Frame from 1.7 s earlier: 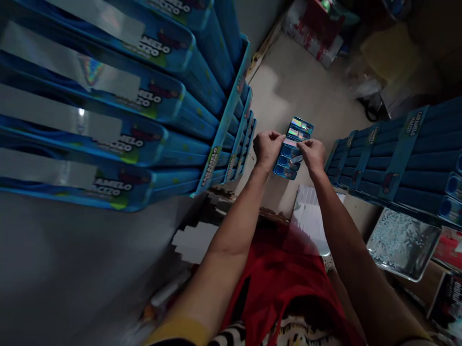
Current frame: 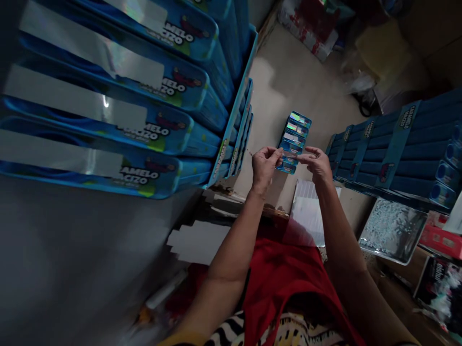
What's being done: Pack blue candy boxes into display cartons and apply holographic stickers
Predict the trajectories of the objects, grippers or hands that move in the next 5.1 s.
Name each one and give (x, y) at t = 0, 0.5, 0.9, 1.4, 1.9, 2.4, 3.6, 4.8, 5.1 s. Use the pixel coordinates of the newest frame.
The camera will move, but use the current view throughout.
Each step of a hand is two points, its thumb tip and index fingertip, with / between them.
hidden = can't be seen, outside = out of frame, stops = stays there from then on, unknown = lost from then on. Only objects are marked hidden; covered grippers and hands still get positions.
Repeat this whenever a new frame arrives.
holographic sticker strip: (290, 155) (285, 145) stops
left hand: (284, 147)/(279, 153) (277, 140)/(275, 145) (279, 139)/(275, 145) (271, 151)/(265, 151) (316, 190)/(315, 183) (313, 187)/(311, 188) (311, 183)/(311, 183) (274, 150)/(273, 154) (274, 149)/(272, 152)
right hand: (296, 153)/(307, 149) (295, 147)/(305, 141) (294, 147)/(305, 140) (295, 154)/(300, 150) (317, 209)/(323, 199) (317, 196)/(319, 185) (321, 199)/(319, 199) (291, 155)/(290, 159) (291, 155)/(290, 159)

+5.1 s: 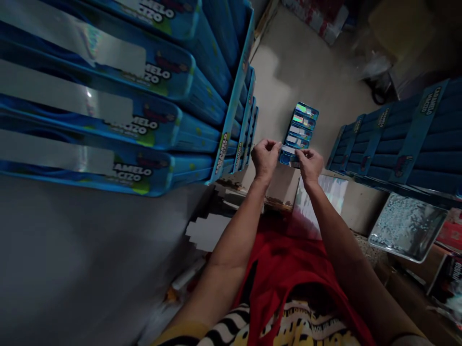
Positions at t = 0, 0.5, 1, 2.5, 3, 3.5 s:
small display carton of six blue candy boxes: (299, 135) (299, 135) (299, 135) (299, 135) (299, 140) (295, 79)
holographic sticker strip: (295, 164) (295, 164) (296, 162) (288, 159) stops
left hand: (280, 143)/(278, 146) (283, 143)/(279, 146) (282, 147)/(275, 148) (283, 153)/(278, 158) (278, 154)/(291, 159) (282, 104)/(285, 109)
right hand: (297, 149)/(297, 153) (296, 148)/(297, 153) (301, 149)/(311, 152) (295, 159)/(305, 152) (296, 156)/(297, 151) (291, 136)/(293, 124)

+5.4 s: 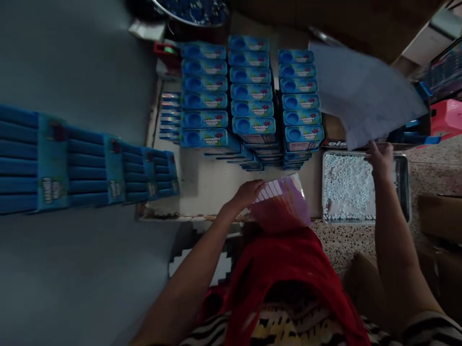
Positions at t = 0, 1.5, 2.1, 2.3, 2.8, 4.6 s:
holographic sticker sheet: (280, 203) (235, 213) (246, 202) (244, 198) stops
holographic sticker strip: hidden hidden (213, 213) (131, 195) (128, 56) (193, 46)
holographic sticker strip: hidden hidden hidden (156, 257) (174, 91) (228, 44)
left hand: (265, 186)/(264, 191) (229, 194)/(235, 196) (224, 181)/(229, 178) (117, 175)/(171, 170) (95, 40)/(111, 67) (149, 35)/(153, 46)
right hand: (373, 141)/(383, 137) (239, 212)/(235, 201) (215, 220)/(223, 223) (116, 199)/(172, 202) (125, 37)/(172, 61) (198, 17)/(222, 20)

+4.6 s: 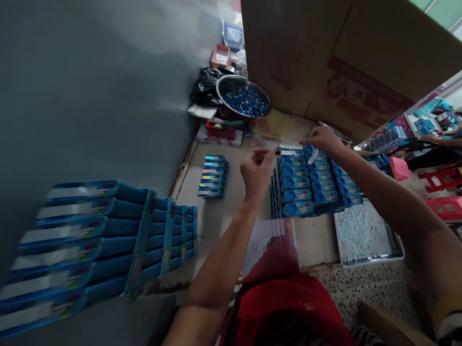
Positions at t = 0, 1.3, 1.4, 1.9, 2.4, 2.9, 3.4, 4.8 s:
holographic sticker strip: (313, 156) (285, 160) (284, 160) (286, 161) stops
left hand: (273, 152)/(268, 154) (278, 161)/(272, 164) (278, 162)/(272, 165) (278, 166)/(271, 170) (276, 229)/(274, 224) (275, 235)/(275, 229) (277, 236)/(278, 238) (267, 229)/(267, 224)

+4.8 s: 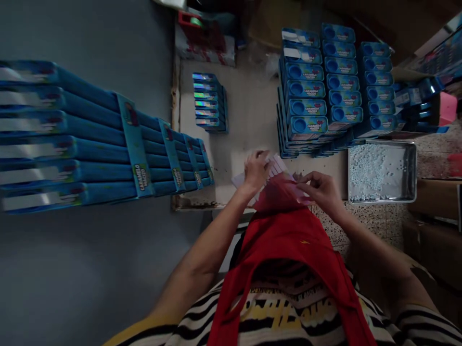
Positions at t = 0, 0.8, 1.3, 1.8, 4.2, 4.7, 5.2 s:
holographic sticker sheet: (276, 185) (264, 185) (264, 185) (264, 185) (264, 185) (264, 182) (263, 188)
holographic sticker strip: (291, 182) (302, 97) (297, 71) (298, 76) (294, 70) stops
holographic sticker strip: (304, 200) (321, 126) (309, 95) (309, 96) (297, 88) stops
left hand: (274, 161)/(274, 157) (299, 96)/(282, 103) (293, 68)/(281, 67) (295, 78)/(278, 91) (262, 142)/(253, 140) (254, 186)/(244, 188) (252, 196)/(248, 190)
right hand: (294, 183)/(299, 186) (315, 84)/(319, 100) (309, 69)/(313, 78) (308, 75)/(320, 70) (303, 85)/(312, 77) unknown

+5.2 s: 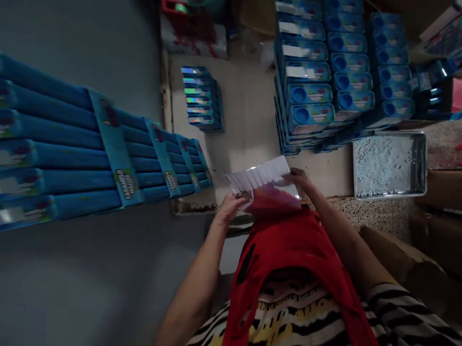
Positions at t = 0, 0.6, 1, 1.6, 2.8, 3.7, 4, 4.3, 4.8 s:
holographic sticker sheet: (266, 187) (367, 220) (440, 236) (447, 234) (429, 230) (412, 188) (402, 179) stops
left hand: (255, 196)/(251, 190) (334, 215)/(330, 201) (403, 220)/(398, 204) (410, 211)/(412, 207) (404, 201)/(393, 194) (384, 163)/(376, 165) (377, 160)/(372, 163) (379, 157)/(371, 162) (374, 157)/(370, 162)
right hand: (285, 175)/(289, 175) (364, 233)/(361, 225) (420, 245)/(417, 234) (430, 242)/(425, 237) (424, 235)/(415, 235) (415, 186)/(406, 190) (392, 168)/(391, 163) (370, 159)/(367, 154) (366, 165)/(363, 160)

